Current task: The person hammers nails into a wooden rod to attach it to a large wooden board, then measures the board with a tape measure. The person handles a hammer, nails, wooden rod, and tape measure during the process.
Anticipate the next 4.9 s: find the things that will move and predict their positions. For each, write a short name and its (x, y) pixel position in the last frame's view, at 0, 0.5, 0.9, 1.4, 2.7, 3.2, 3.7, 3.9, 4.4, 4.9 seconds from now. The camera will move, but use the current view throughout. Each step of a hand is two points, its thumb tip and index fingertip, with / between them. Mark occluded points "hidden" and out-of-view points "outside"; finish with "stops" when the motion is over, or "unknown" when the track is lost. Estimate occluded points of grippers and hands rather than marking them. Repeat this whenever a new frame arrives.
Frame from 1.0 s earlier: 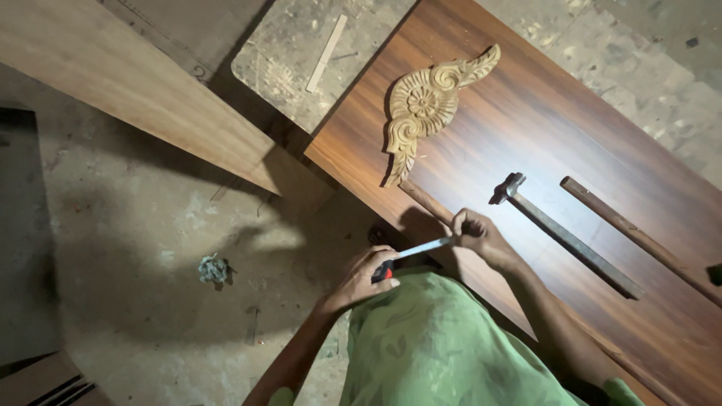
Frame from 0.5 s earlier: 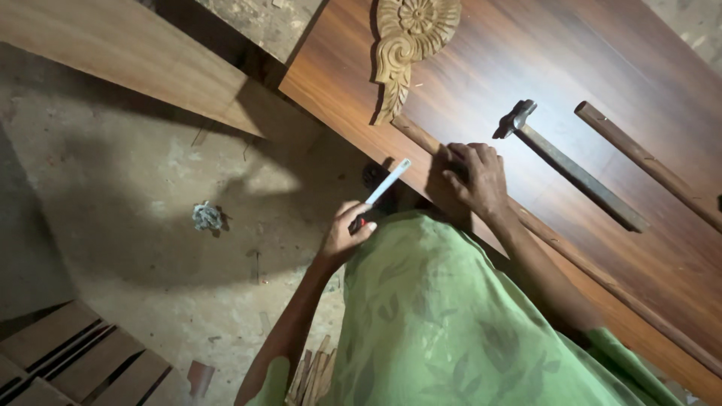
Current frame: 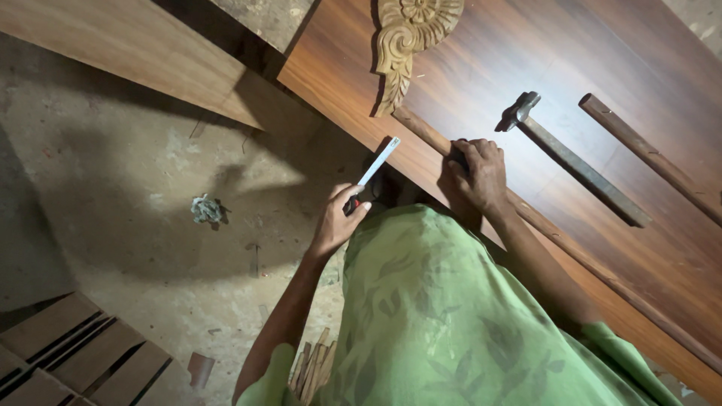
red and black tape measure: (353, 204) (357, 189) (363, 189) (360, 188) (363, 187) (365, 186) (368, 183) stops
left hand: (367, 205)/(360, 187) (372, 190)/(362, 174) (379, 189)/(365, 171) (376, 188)/(361, 169) (377, 189)/(363, 170) (380, 187)/(365, 168) (383, 184)/(368, 166) stops

